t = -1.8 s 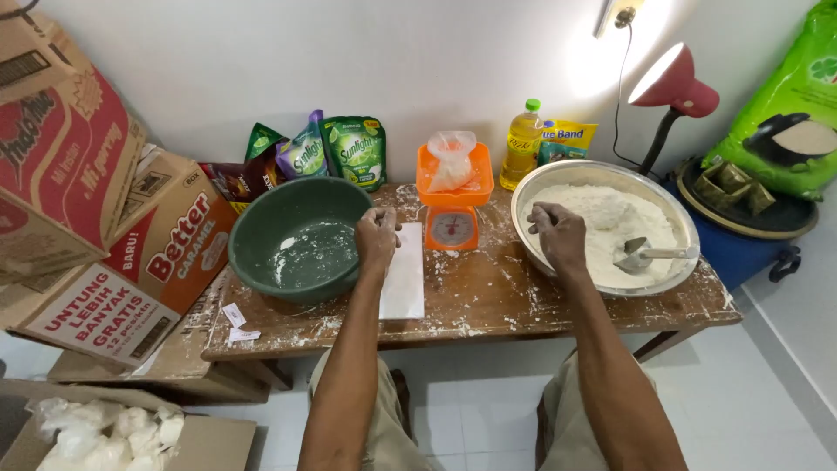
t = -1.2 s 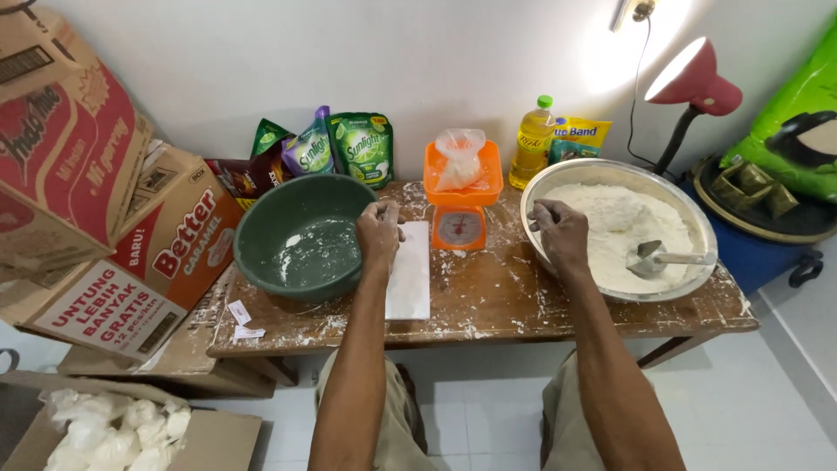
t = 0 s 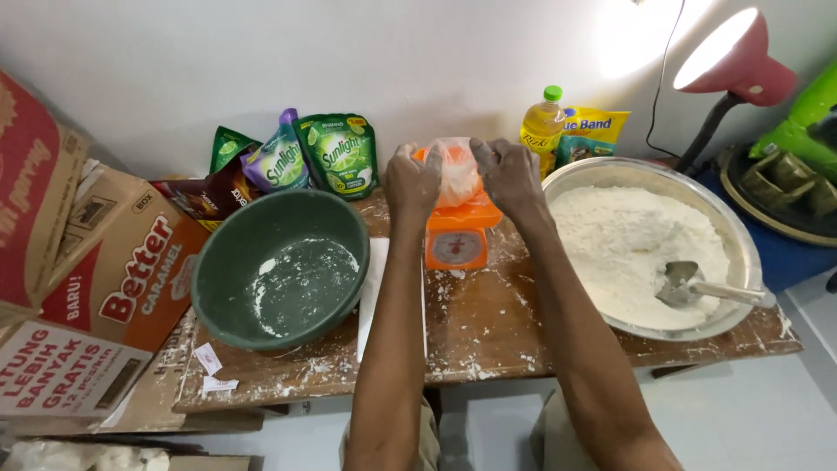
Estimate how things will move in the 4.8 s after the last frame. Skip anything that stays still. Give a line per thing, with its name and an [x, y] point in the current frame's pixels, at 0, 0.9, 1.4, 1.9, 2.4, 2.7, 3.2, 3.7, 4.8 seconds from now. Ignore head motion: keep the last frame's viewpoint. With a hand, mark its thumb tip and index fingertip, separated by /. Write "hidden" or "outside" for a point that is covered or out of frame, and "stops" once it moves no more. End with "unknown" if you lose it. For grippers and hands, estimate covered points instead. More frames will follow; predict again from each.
small clear plastic bag of flour: [454, 173] [479, 158] [552, 205] [604, 259] [621, 266] [624, 260] [630, 261] stops
metal scoop: [691, 285] [691, 285] [691, 285] [691, 285] [691, 285] [691, 285] [685, 287] [679, 286] [727, 279]
left hand: [437, 149]/[417, 147] [458, 140]/[465, 140] [543, 174]/[543, 183] [610, 221]/[605, 229] [632, 233]/[621, 241] [630, 229]/[623, 237] [633, 229]/[626, 240] stops
right hand: [471, 140]/[478, 159] [502, 149]/[498, 161] [582, 199]/[575, 215] [645, 240]/[627, 259] [673, 253]/[657, 258] [741, 270]/[753, 272] [725, 304]/[718, 308] [728, 303]/[717, 316] [798, 319]/[784, 324]

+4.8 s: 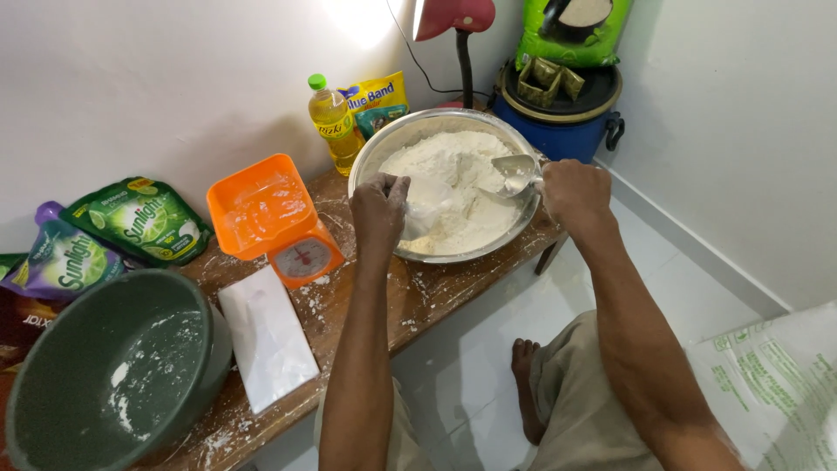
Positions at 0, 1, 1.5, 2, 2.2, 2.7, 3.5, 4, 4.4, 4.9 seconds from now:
metal scoop: [517, 178] [506, 177] [509, 178] [485, 193] [474, 197] [466, 187] [445, 169] [512, 168] [486, 201] [503, 196]
right hand: [555, 189]/[552, 196] [526, 188]/[531, 181] [540, 187]/[536, 177] [519, 203]/[516, 193] [505, 202]/[503, 191] [489, 184]/[498, 186] [464, 149]/[470, 170] [535, 142]/[533, 165] [499, 187]/[498, 196] [481, 179]/[502, 174]

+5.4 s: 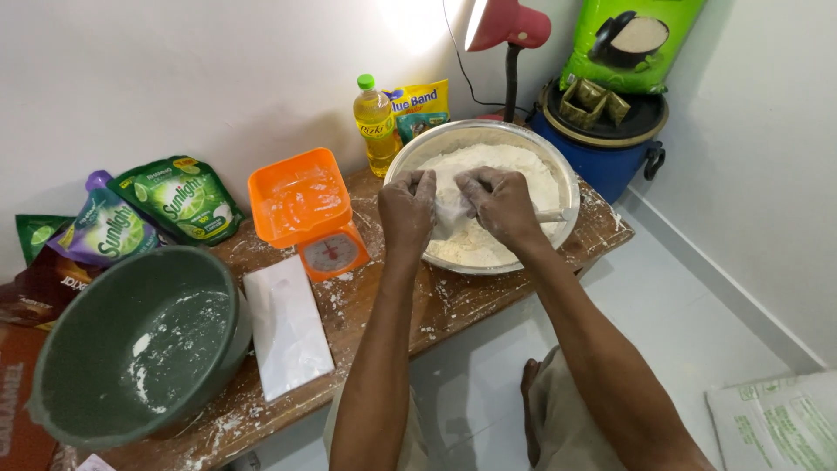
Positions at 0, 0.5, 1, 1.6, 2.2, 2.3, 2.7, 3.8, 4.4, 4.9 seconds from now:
small clear plastic bag of flour: [449, 207] [455, 198] [456, 194] [399, 189] [278, 173] [276, 175] [279, 181] [280, 184] stops
left hand: [428, 172]/[433, 177] [438, 176]/[442, 177] [436, 170]/[438, 170] [368, 158]/[373, 157] [236, 148]/[242, 141] [236, 151]/[240, 145] [252, 163]/[254, 159] [248, 160]/[249, 160] [244, 162]/[253, 175] [230, 166]/[237, 176]
right hand: [454, 177]/[454, 184] [470, 166]/[466, 172] [476, 160]/[472, 165] [413, 151]/[411, 163] [279, 129]/[276, 134] [274, 135]/[272, 141] [280, 149]/[280, 158] [279, 155]/[279, 163] [258, 149]/[287, 182] [263, 144]/[298, 173]

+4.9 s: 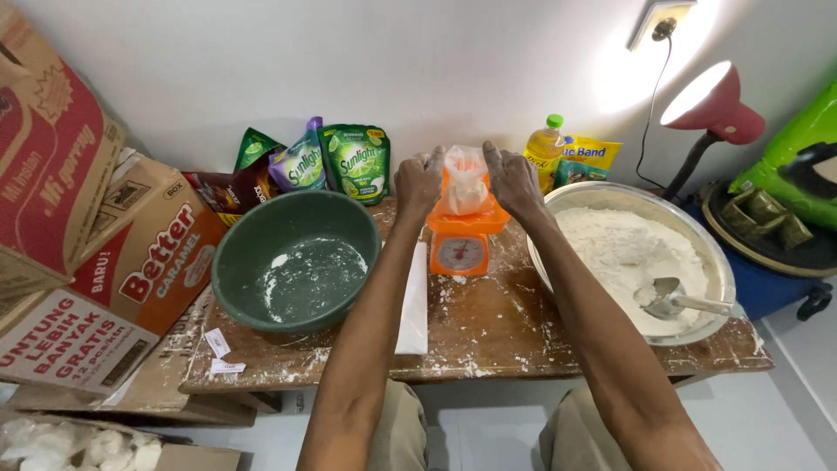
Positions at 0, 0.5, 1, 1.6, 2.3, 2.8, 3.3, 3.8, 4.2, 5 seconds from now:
small clear plastic bag of flour: [464, 181] [464, 181] [464, 181] [464, 181] [464, 181] [470, 177] [472, 177] [499, 160] [554, 202] [612, 264]
left hand: [441, 150]/[433, 160] [428, 155]/[433, 181] [381, 207]/[392, 215] [371, 223]/[382, 236] [414, 180]/[413, 183] [459, 155]/[445, 160] [459, 161]/[462, 168] [489, 145]/[491, 143] [550, 176]/[549, 182] [616, 226]/[612, 231]
right hand: [483, 142]/[488, 176] [511, 153]/[505, 179] [536, 215]/[528, 228] [546, 225]/[536, 233] [539, 189]/[533, 192] [491, 153]/[483, 181] [488, 165]/[479, 181] [517, 156]/[513, 156] [584, 175]/[569, 186] [661, 244]/[646, 245]

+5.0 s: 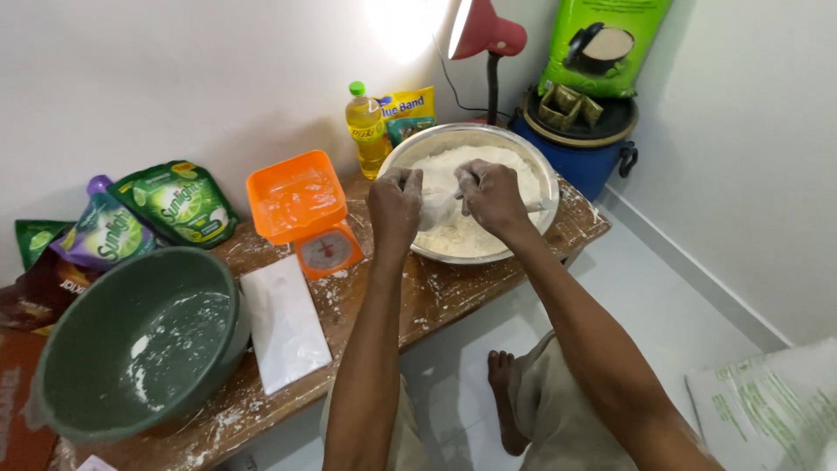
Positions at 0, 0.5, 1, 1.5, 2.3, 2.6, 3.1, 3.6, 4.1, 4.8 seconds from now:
small clear plastic bag of flour: [438, 205] [447, 198] [445, 197] [445, 195] [445, 198] [450, 198] [454, 201] [455, 205] [459, 197] [455, 192]
metal scoop: [531, 207] [503, 213] [521, 203] [530, 193] [529, 188] [539, 180] [526, 190] [491, 196] [487, 179] [461, 175]
left hand: [420, 172]/[422, 177] [426, 172]/[429, 180] [425, 172]/[427, 180] [424, 172]/[427, 180] [425, 174]/[427, 182] [429, 175]/[431, 184] [434, 174]/[435, 182] [442, 174]/[443, 178] [442, 172]/[445, 175] [437, 169]/[441, 173]
right hand: [460, 172]/[453, 178] [524, 209]/[525, 214] [551, 201]/[551, 215] [566, 200]/[565, 208] [549, 199]/[556, 198] [570, 190]/[572, 187] [562, 199]/[557, 192] [522, 205]/[523, 196] [504, 171]/[511, 177] [476, 142]/[477, 161]

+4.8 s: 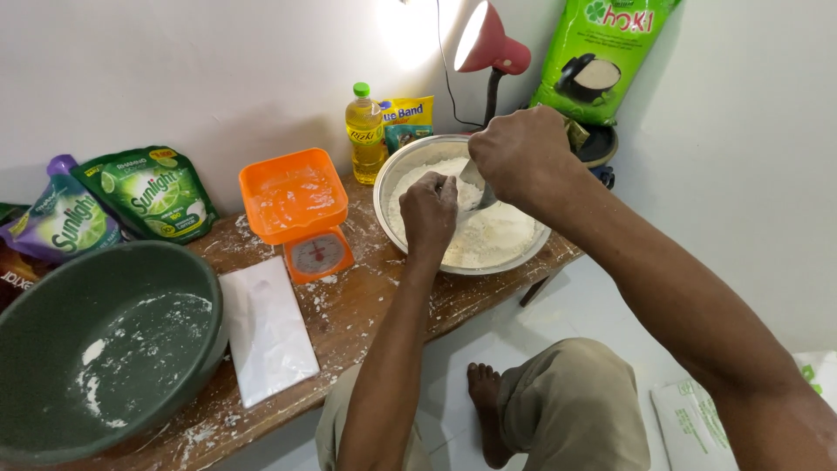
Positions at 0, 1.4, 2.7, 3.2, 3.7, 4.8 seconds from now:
small clear plastic bag of flour: [463, 203] [461, 202] [455, 204] [449, 206] [464, 203] [405, 174]
metal scoop: [477, 186] [531, 170] [550, 206] stops
left hand: [450, 178]/[452, 182] [440, 176]/[442, 181] [438, 174]/[441, 177] [428, 171]/[429, 172] [447, 174]/[447, 176] [380, 139]/[381, 143]
right hand: [500, 154]/[500, 173] [564, 148]/[568, 169] [463, 185]/[467, 201] [466, 173]/[461, 181] [483, 174]/[477, 182] [429, 135]/[423, 141]

